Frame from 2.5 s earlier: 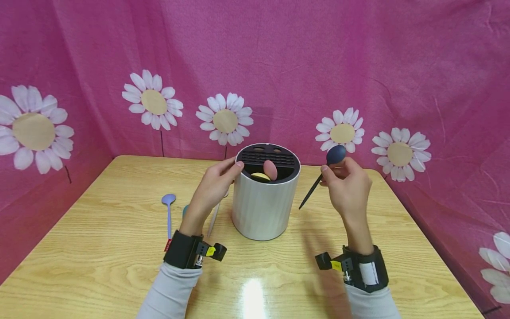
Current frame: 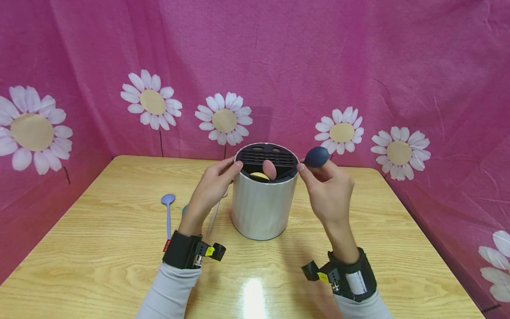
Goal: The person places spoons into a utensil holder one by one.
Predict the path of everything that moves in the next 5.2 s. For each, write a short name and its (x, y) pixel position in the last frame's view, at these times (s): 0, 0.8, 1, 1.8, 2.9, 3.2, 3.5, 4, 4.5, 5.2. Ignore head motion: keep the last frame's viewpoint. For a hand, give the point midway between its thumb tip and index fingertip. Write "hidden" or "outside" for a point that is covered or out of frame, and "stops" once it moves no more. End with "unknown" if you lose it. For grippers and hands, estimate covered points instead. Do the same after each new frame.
dark navy spoon: (308, 163) (302, 164) (301, 164) (297, 166) (292, 168) stops
right hand: (303, 164) (297, 167) (296, 167) (293, 171) (292, 172) (294, 172) (300, 173) (306, 164) (301, 159) (298, 157)

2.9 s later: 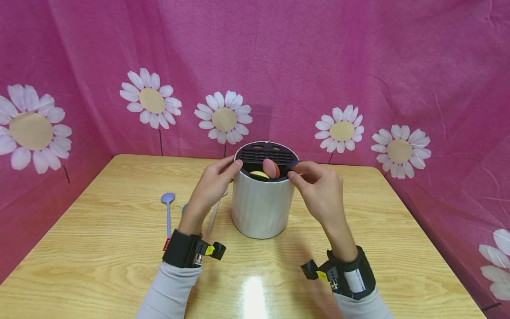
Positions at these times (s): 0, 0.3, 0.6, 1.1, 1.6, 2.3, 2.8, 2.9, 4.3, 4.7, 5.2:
right hand: (292, 171) (294, 170) (300, 171) (306, 163) (302, 158) (298, 156) (297, 153) (297, 154) (294, 159) stops

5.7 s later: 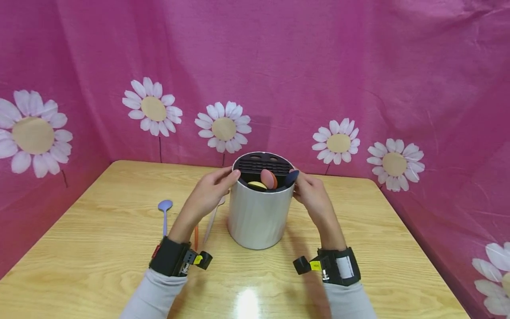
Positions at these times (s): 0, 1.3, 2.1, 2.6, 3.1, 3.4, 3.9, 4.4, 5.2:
left hand: (241, 170) (173, 193) (171, 216) stops

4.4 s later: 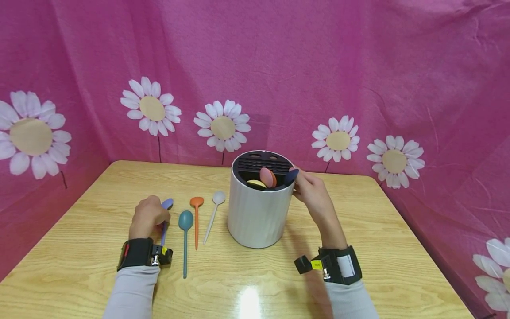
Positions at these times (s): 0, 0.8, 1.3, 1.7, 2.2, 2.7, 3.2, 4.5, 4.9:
lavender spoon: (165, 222) (163, 218) (166, 211) (174, 202) (192, 188) (204, 176) (202, 165) (208, 152) (217, 156)
left hand: (172, 218) (172, 214) (174, 205) (182, 196) (198, 184) (209, 173) (207, 162) (212, 152) (222, 154)

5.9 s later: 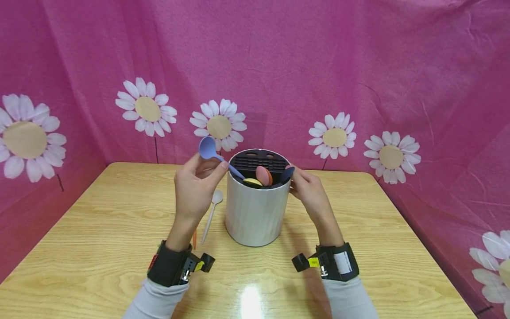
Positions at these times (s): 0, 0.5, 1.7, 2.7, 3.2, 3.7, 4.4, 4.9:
lavender spoon: (221, 159) (225, 162) (228, 163) (247, 174) stops
left hand: (228, 159) (234, 166) (236, 166) (236, 167) (233, 169) (233, 171) (218, 167) (208, 168)

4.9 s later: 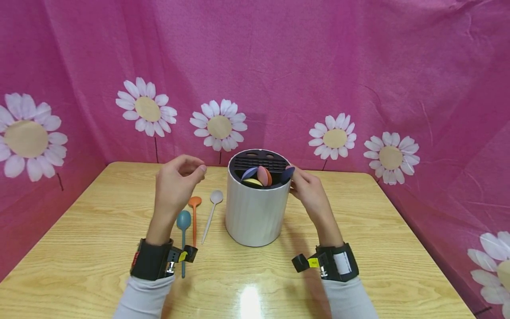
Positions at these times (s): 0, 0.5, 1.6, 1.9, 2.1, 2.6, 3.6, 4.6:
left hand: (210, 166) (208, 176) (227, 204) (225, 207) (223, 209) (220, 210) (216, 214) (213, 214)

